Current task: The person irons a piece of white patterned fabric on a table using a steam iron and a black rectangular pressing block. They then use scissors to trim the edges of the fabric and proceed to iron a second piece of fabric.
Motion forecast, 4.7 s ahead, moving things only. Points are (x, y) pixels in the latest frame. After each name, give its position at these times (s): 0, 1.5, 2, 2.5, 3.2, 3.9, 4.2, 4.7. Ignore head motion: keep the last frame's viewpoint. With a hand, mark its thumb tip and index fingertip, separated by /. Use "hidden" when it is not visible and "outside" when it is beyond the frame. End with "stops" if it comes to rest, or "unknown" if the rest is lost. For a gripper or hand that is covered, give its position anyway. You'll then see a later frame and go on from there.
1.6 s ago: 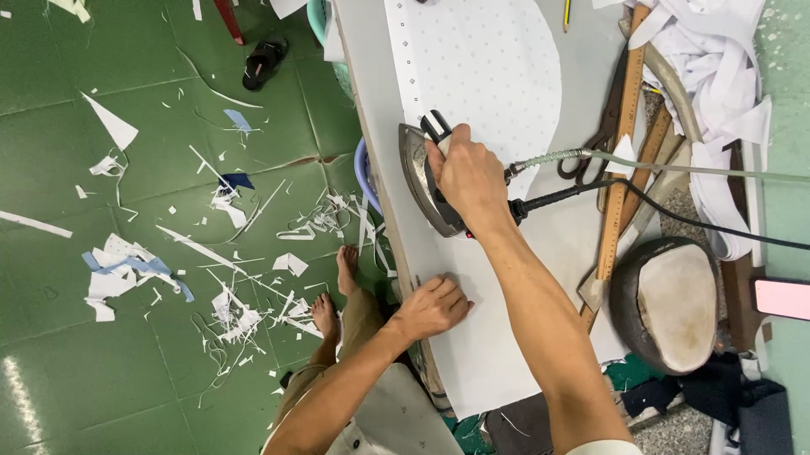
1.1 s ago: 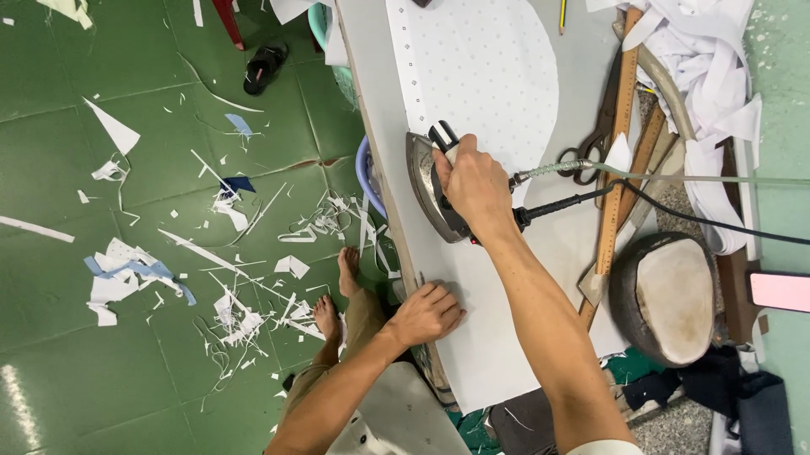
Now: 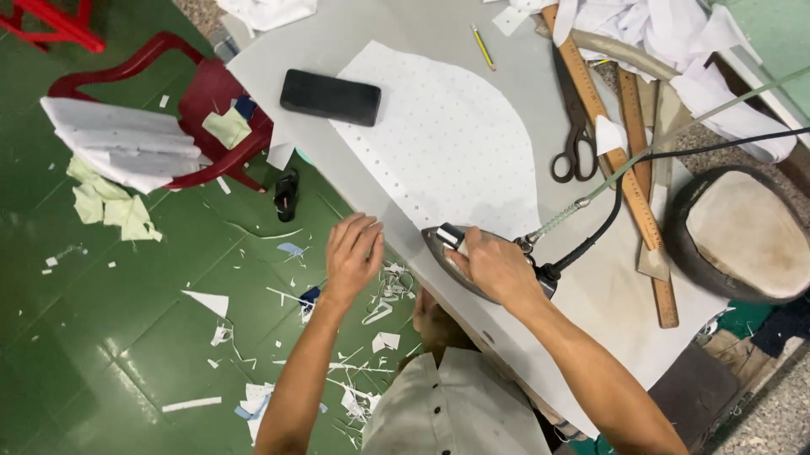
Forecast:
steam iron: (478, 265) (566, 320) (564, 309) (390, 101) (505, 164) (576, 286) stops
white patterned fabric piece: (443, 145) (443, 145) (443, 145) (443, 145) (443, 145) (443, 145) (442, 152) (478, 177)
black rectangular pressing block: (330, 97) (456, 228) (309, 30) (295, 43) stops
left hand: (380, 233)/(382, 227) (443, 250)/(473, 236) (309, 52)/(304, 17) (356, 70)/(356, 37) (397, 75)/(400, 42) (331, 102)/(311, 89) (339, 103)/(329, 102) (470, 227)/(476, 213)
right hand: (449, 257)/(473, 254) (592, 282)/(609, 317) (597, 272)/(607, 310) (372, 71)/(397, 79) (522, 125)/(528, 153) (609, 253)/(619, 285) (607, 251)/(618, 288) (596, 253)/(607, 285)

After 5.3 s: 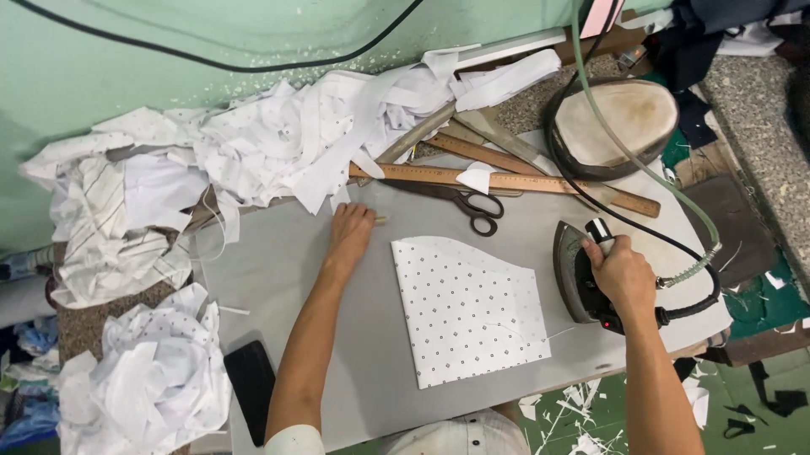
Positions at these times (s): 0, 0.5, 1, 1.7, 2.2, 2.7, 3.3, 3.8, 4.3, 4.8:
steam iron: (591, 276) (592, 269) (593, 280) (591, 293) (594, 292) (594, 292) (594, 292) (594, 292) (574, 310) (479, 367)
white patterned fabric piece: (466, 313) (466, 313) (455, 309) (423, 330) (418, 321) stops
yellow and black pencil: (367, 219) (408, 130) stops
left hand: (371, 219)/(372, 219) (381, 248)/(368, 235) (410, 338)/(405, 351) (483, 355)/(464, 324) (441, 342)/(422, 315) (445, 343)/(430, 326) (478, 354)/(464, 342) (471, 350)/(458, 337) outside (449, 405)/(423, 386)
right hand: (584, 241)/(616, 251) (581, 240)/(611, 244) (581, 256)/(608, 254) (590, 320)/(614, 278) (452, 398)/(448, 363) (605, 330)/(629, 308) (604, 340)/(632, 292) (616, 335)/(632, 294) (557, 307)/(565, 295) (456, 383)/(464, 352)

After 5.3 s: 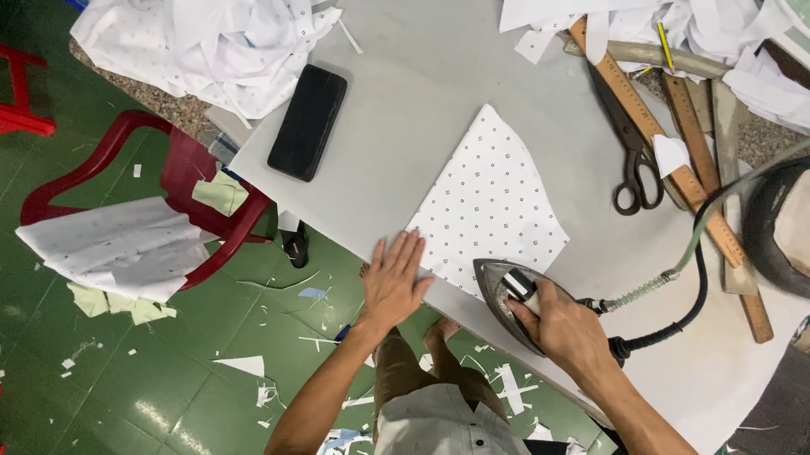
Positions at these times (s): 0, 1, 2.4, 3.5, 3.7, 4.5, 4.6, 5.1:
steam iron: (532, 310) (422, 247) (465, 151) (502, 126) (540, 197) (656, 321) (655, 322) (641, 315)
black rectangular pressing block: (308, 123) (315, 112) (419, 225) (423, 213) (448, 181) (429, 149) (409, 153) (376, 146)
left hand: (435, 278)/(423, 241) (330, 141)/(304, 105) (424, 249)/(418, 215) (426, 234)/(423, 206) (451, 201)/(452, 173) (434, 176)/(437, 145) (415, 179)/(416, 148) (387, 171)/(377, 140)
right hand: (513, 305)/(538, 289) (390, 250)/(413, 235) (436, 129)/(467, 128) (493, 81)/(519, 96) (529, 155)/(555, 181) (634, 357)/(695, 341) (640, 372)/(695, 347) (647, 293)/(661, 297)

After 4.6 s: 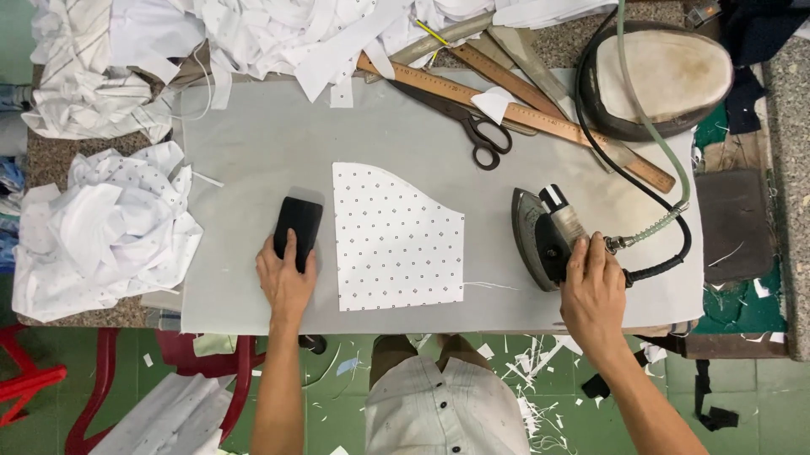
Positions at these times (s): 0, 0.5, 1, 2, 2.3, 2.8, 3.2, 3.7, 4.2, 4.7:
steam iron: (551, 240) (531, 245) (381, 277) (616, 247) (625, 247) stops
black rectangular pressing block: (296, 234) (270, 245) (260, 215) (447, 253) (379, 202) (350, 209) stops
large dark scissors: (464, 116) (464, 116) (464, 116) (464, 116) (464, 116) (464, 116) (464, 116) (458, 133) (496, 324) (478, 401)
left hand: (309, 252)/(293, 230) (286, 259)/(261, 244) (275, 230)/(248, 207) (450, 278)/(453, 248) (395, 225)/(380, 197) (349, 263)/(313, 251) (336, 276)/(304, 269) (335, 279)/(306, 271) (355, 287)/(325, 267) (445, 312)/(437, 282)
right hand: (568, 285)/(584, 243) (521, 227)/(540, 220) (341, 305)/(351, 275) (623, 218)/(652, 211) (657, 277)/(653, 247) (488, 118)/(491, 104) (509, 92)/(508, 68) (475, 173)/(476, 151) (494, 382)/(482, 352) (474, 438)/(476, 444)

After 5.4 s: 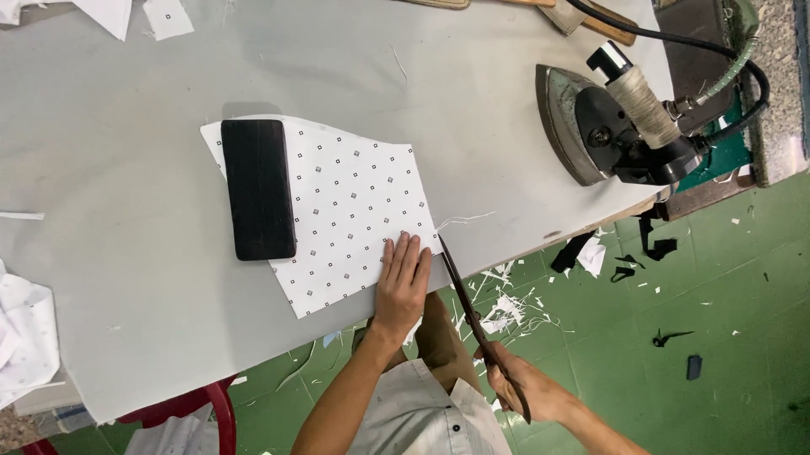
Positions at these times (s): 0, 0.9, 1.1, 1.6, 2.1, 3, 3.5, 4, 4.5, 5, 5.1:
large dark scissors: (476, 325) (461, 313) (462, 312) (460, 311) (454, 289) (445, 267) (440, 261) (434, 247) (460, 242) (627, 107) (622, 91)
left hand: (422, 258)/(428, 250) (421, 259)/(427, 252) (421, 259)/(427, 252) (420, 259)/(428, 251) (426, 259)/(428, 253) (424, 259)/(425, 252) (424, 260)/(424, 252) (423, 261)/(424, 253) (427, 262)/(422, 252) (418, 258)/(415, 248) (413, 255)/(409, 244)
right hand: (484, 364)/(474, 366) (462, 351)/(459, 349) (463, 351)/(460, 348) (459, 347)/(467, 358) (458, 329)/(452, 330) (444, 309)/(443, 315) (433, 296)/(441, 309) (427, 279)/(431, 285) (449, 275)/(443, 292) (667, 143)/(686, 107) (667, 125)/(678, 89)

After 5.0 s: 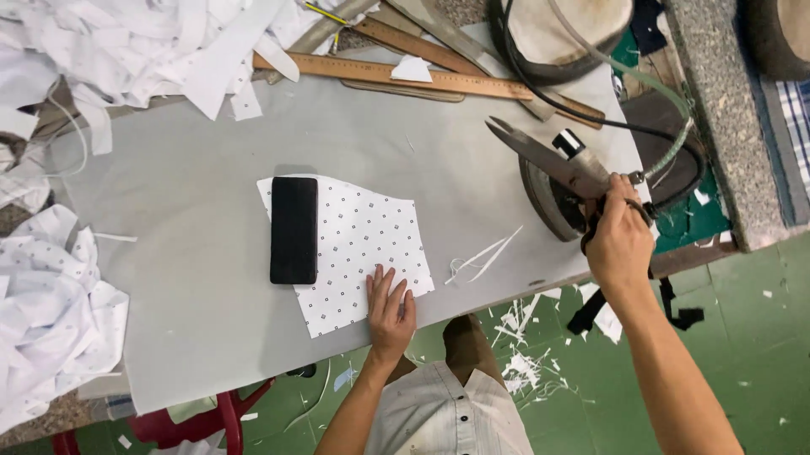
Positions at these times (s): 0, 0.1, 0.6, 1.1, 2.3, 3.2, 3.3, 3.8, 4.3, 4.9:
white patterned fabric piece: (352, 250) (352, 250) (352, 250) (352, 250) (352, 250) (352, 250) (352, 250) (324, 251) outside outside
black rectangular pressing block: (294, 230) (294, 230) (294, 230) (294, 230) (294, 230) (224, 197) (177, 199) (177, 199) (177, 199) hidden
large dark scissors: (572, 177) (572, 165) (551, 154) (485, 239) (487, 210) (446, 164) (446, 164) (446, 164) hidden hidden
thin white fabric trimming: (487, 257) (487, 257) (501, 245) (511, 260) (511, 260) (511, 260) (511, 260) (511, 260) hidden hidden
left hand: (409, 291)/(406, 282) (405, 288)/(402, 278) (538, 286)/(507, 248) (424, 284)/(388, 277) (424, 281)/(387, 275) (226, 237)/(202, 219) (221, 256)/(192, 243) (283, 326)/(290, 352) outside outside
right hand: (606, 205)/(614, 179) (609, 192)/(613, 166) (566, 202)/(570, 169) (510, 256)/(513, 270) (501, 224)/(520, 225) (431, 244)/(425, 226) (412, 273)/(405, 250) (376, 299)/(340, 298) outside outside

